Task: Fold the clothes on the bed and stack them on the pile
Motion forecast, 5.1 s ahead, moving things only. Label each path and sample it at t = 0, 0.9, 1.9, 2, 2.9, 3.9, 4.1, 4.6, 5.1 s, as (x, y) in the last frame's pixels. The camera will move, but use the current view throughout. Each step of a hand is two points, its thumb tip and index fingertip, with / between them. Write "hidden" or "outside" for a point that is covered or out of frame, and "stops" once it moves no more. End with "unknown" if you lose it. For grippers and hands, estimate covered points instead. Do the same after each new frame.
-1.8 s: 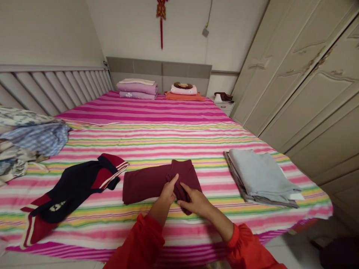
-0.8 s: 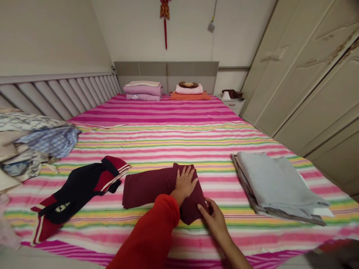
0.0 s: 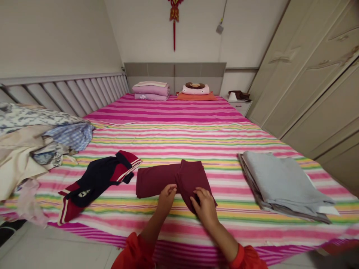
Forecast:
maroon garment: (177, 180) (176, 181) (161, 185) (160, 183) (151, 181) (154, 185) (155, 185) (152, 185) (192, 195)
left hand: (177, 187)/(177, 186) (191, 201)/(189, 183) (164, 174)/(165, 172) (158, 173)/(160, 170) (171, 181)/(175, 174) (145, 171)/(146, 165) (142, 174)/(142, 166) (139, 180)/(140, 172) (156, 183)/(154, 176)
right hand: (192, 196)/(191, 192) (204, 185)/(205, 181) (171, 196)/(171, 183) (174, 194)/(173, 183) (163, 207)/(161, 189) (163, 171)/(163, 165) (168, 172)/(170, 165) (153, 179)/(156, 177) (201, 188)/(200, 181)

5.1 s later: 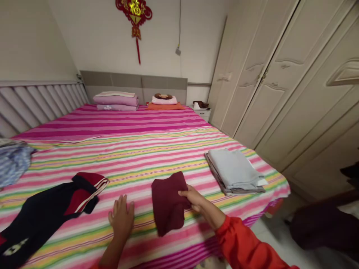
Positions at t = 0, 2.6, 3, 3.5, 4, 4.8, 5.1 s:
maroon garment: (169, 202) (244, 186) stops
navy and red T-shirt: (45, 211) (43, 216) (145, 233) (168, 233) (176, 265) (172, 262) (164, 237)
left hand: (130, 201)/(128, 195) (36, 227)/(45, 223) (172, 222)/(172, 231) (174, 244)/(175, 238) (154, 222)/(162, 207) (126, 255)/(123, 248) (64, 229)/(57, 235)

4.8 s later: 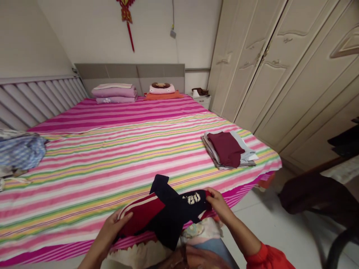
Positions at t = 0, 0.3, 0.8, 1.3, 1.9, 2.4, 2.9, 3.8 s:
navy and red T-shirt: (168, 211) (158, 187) (162, 201) (166, 194) (175, 196) (216, 196) (203, 182) (178, 188)
left hand: (133, 210)/(131, 208) (81, 186)/(77, 191) (118, 217)/(114, 218) (105, 208)/(106, 205) (182, 228)/(187, 227) (176, 208)/(177, 193) (196, 199)/(193, 186) (151, 185)/(154, 184)
right hand: (203, 196)/(200, 192) (203, 161)/(204, 160) (183, 201)/(183, 185) (197, 157)/(195, 158) (184, 218)/(182, 194) (268, 170)/(264, 169) (241, 152)/(249, 149) (228, 145)/(231, 144)

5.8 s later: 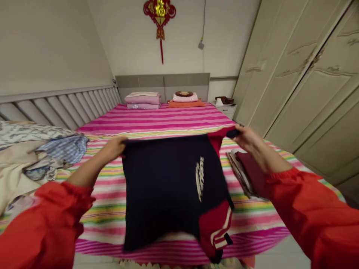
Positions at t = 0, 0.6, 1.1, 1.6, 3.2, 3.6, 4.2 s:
navy and red T-shirt: (173, 187) (168, 160) (165, 179) (164, 179) (167, 177) (169, 176) (169, 176)
left hand: (129, 143)/(133, 145) (130, 186)/(137, 172) (115, 218)/(127, 201) (167, 183)/(171, 176) unknown
right hand: (233, 124)/(238, 124) (218, 167)/(219, 169) (213, 214)/(217, 230) (205, 169)/(209, 174) (201, 147)/(201, 150) (192, 156)/(192, 151) (194, 156)/(195, 151)

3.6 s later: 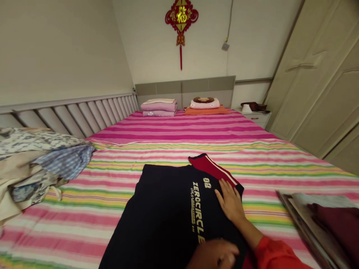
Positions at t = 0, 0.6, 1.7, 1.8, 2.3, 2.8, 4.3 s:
right hand: (216, 188)/(216, 179) (219, 189)/(220, 180) (219, 188)/(220, 178) (219, 188)/(220, 179) (219, 188)/(220, 179) (219, 187)/(220, 180) (222, 218)/(220, 203)

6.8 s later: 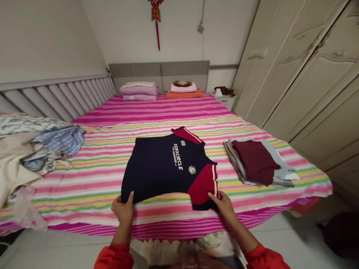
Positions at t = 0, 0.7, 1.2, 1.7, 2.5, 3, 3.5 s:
navy and red T-shirt: (167, 164) (169, 178) (168, 172) (169, 166) stops
left hand: (131, 191)/(124, 194) (123, 222)/(119, 215) (114, 206)/(111, 207) (125, 175)/(127, 172) (183, 183)/(186, 176) (149, 176)/(150, 168) (152, 170)/(152, 163)
right hand: (208, 193)/(211, 193) (233, 237)/(223, 221) (229, 183)/(225, 184) (211, 152)/(207, 153) (185, 166)/(183, 158) (201, 173)/(201, 166) (192, 167)/(191, 161)

